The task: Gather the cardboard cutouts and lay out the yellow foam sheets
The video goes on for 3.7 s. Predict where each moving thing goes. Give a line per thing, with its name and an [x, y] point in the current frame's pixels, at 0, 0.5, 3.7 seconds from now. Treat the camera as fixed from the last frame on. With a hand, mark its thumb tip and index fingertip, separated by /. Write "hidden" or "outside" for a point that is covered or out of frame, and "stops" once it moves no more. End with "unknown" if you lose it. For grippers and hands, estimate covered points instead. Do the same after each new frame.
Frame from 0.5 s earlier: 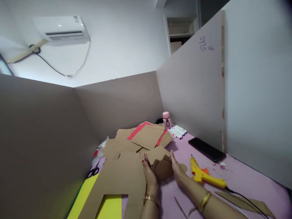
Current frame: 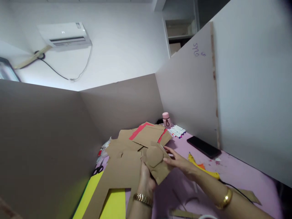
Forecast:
small cardboard box with flower cutout: [156, 162] outside outside
left hand: [145, 153]/[157, 153] [141, 200]/[145, 188] unknown
right hand: [164, 156]/[163, 147] [206, 209]/[195, 215] outside

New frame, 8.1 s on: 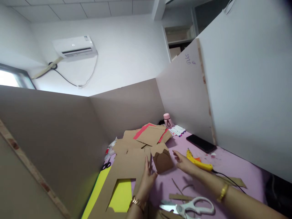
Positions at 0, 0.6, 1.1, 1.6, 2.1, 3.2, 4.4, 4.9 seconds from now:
white scissors: [185, 209] [188, 212] [194, 202] [195, 201] [193, 200] stops
long cardboard sheet with windows: [127, 172] [127, 172] outside outside outside stops
left hand: [159, 172]/[146, 157] outside outside unknown
right hand: [170, 160]/[169, 153] outside/[191, 208] [208, 212]/[199, 199] [206, 212]/[200, 202] [206, 211]/[200, 201] [205, 212]/[200, 203] [206, 210]/[197, 203] [205, 211]/[198, 204]

